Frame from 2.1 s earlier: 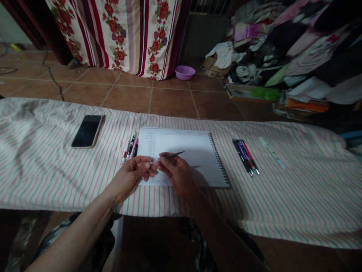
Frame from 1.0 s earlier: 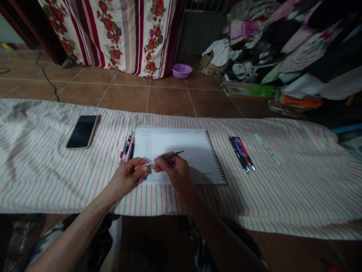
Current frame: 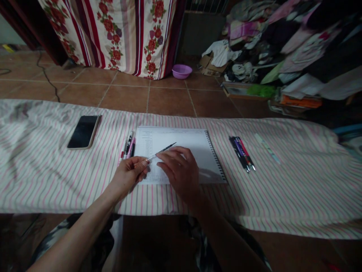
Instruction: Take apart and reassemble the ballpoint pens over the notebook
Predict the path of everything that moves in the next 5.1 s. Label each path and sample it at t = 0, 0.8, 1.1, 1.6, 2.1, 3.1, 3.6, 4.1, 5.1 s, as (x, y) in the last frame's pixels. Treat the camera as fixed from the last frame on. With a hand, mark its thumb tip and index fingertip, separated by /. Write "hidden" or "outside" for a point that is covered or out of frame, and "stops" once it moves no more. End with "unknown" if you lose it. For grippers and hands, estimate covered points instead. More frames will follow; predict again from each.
orange and black ballpoint pen: (156, 155) (161, 168) (161, 167) (161, 167) (160, 164) (154, 154) (166, 158) (168, 155) (169, 152)
left hand: (151, 162)/(149, 166) (154, 172)/(155, 177) (154, 172)/(155, 176) (155, 171)/(155, 175) (155, 168)/(153, 174) (152, 160)/(152, 163) (159, 162)/(166, 169) (159, 162)/(165, 168) (164, 163)/(166, 169)
right hand: (160, 163)/(157, 158) (159, 170)/(159, 173) (158, 170)/(158, 172) (158, 168)/(160, 170) (158, 168)/(156, 166) (161, 163)/(161, 161) (168, 153)/(164, 155) (169, 151)/(165, 153) (166, 151)/(166, 151)

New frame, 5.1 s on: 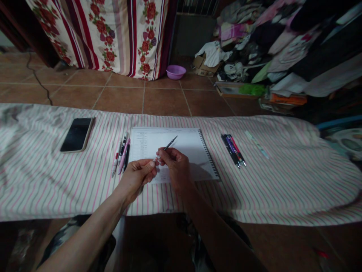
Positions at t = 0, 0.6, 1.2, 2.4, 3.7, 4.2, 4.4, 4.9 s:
left hand: (158, 162)/(160, 168) (156, 163)/(157, 169) (157, 165)/(158, 171) (157, 162)/(156, 175) (149, 156)/(159, 169) (150, 162)/(158, 166) (150, 163)/(157, 171) (151, 167)/(155, 173)
right hand: (160, 150)/(160, 151) (160, 154)/(158, 150) (161, 153)/(158, 150) (159, 153)/(156, 153) (165, 149)/(162, 152) (167, 146)/(166, 150) stops

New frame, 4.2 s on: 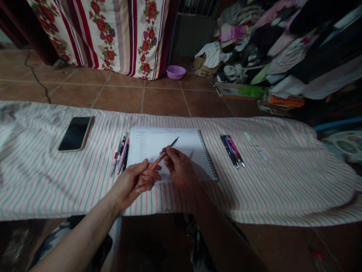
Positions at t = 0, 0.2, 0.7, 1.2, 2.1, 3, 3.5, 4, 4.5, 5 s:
small orange pen end piece: hidden hidden hidden hidden hidden (140, 158) (145, 160) (151, 160) stops
left hand: (149, 161)/(157, 166) (150, 163)/(156, 171) (151, 167)/(155, 173) (151, 168)/(154, 172) (148, 167)/(152, 167) (139, 162)/(144, 160) (145, 164)/(146, 166) (147, 161)/(151, 165) (150, 160)/(155, 164) (150, 161)/(155, 164)
right hand: (167, 146)/(165, 150) (166, 146)/(165, 150) (167, 146)/(164, 150) (167, 146)/(164, 150) (168, 145)/(164, 149) (159, 153)/(162, 145) (159, 150)/(155, 152) (155, 154)/(152, 160) stops

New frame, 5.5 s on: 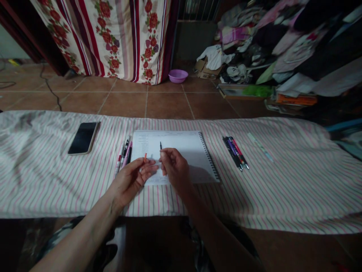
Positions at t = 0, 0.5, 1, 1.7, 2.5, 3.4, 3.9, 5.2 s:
small orange pen end piece: (145, 157) (142, 154) (145, 154) hidden hidden (142, 157) (147, 163) (146, 166)
left hand: (145, 161)/(149, 160) (143, 157)/(144, 157) (146, 159)/(152, 154) (153, 164)/(154, 163) (153, 167)/(149, 164) (141, 156)/(141, 151) (144, 158)/(143, 157) (142, 162)/(142, 161)
right hand: (161, 154)/(160, 153) (147, 168)/(146, 169) (148, 170)/(146, 170) (149, 171)/(144, 166) (147, 174)/(142, 169) (150, 169)/(151, 166) (151, 166)/(153, 166) (148, 171)/(148, 169)

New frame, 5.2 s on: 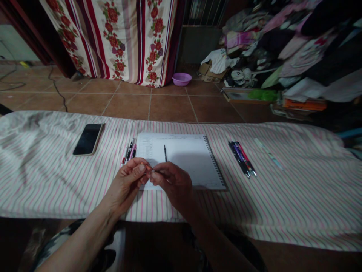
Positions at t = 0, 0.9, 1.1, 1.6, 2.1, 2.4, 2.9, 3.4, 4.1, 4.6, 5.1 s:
small orange pen end piece: (150, 170) (152, 169) (152, 168) (152, 167) (151, 166) (151, 166) (153, 167) (153, 167) (153, 167) (156, 170) (158, 176)
left hand: (147, 167)/(146, 165) (150, 167)/(150, 166) (150, 167)/(150, 166) (150, 167)/(149, 165) (150, 166)/(149, 164) (150, 166)/(149, 163) (151, 167)/(150, 164) (152, 167)/(150, 164) (153, 168)/(152, 166) (156, 171)/(155, 169) (161, 178)/(161, 173)
right hand: (153, 175)/(153, 173) (158, 172)/(155, 176) (157, 172)/(155, 171) (158, 169)/(154, 168) (160, 166)/(160, 161) (158, 167)/(157, 164) (158, 170)/(155, 166) (158, 170)/(155, 167) (158, 169)/(158, 168) (159, 171)/(158, 170) (160, 176)/(162, 175)

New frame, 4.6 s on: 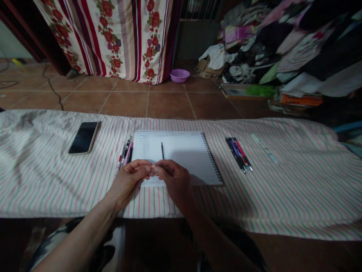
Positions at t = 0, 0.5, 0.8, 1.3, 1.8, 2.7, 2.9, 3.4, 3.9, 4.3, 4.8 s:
orange and black ballpoint pen: (163, 157) (163, 157) (163, 157) (163, 159) (165, 154) stops
small orange pen end piece: (152, 167) (154, 173) (154, 170) (157, 175) (154, 170) (154, 168) (154, 168) (154, 166) stops
left hand: (152, 168)/(151, 166) (157, 175)/(158, 171) (154, 171)/(155, 170) (159, 176)/(160, 177) (155, 171)/(156, 171) (155, 170)/(155, 170) (154, 170)/(154, 167) stops
right hand: (155, 168)/(155, 167) (157, 173)/(159, 172) (164, 165)/(164, 166) (162, 164)/(166, 167) (165, 157)/(165, 166) (164, 155)/(163, 161) (166, 153)/(163, 160) (166, 153)/(162, 160) (165, 154)/(163, 160) (165, 155)/(162, 156) (164, 154)/(162, 154)

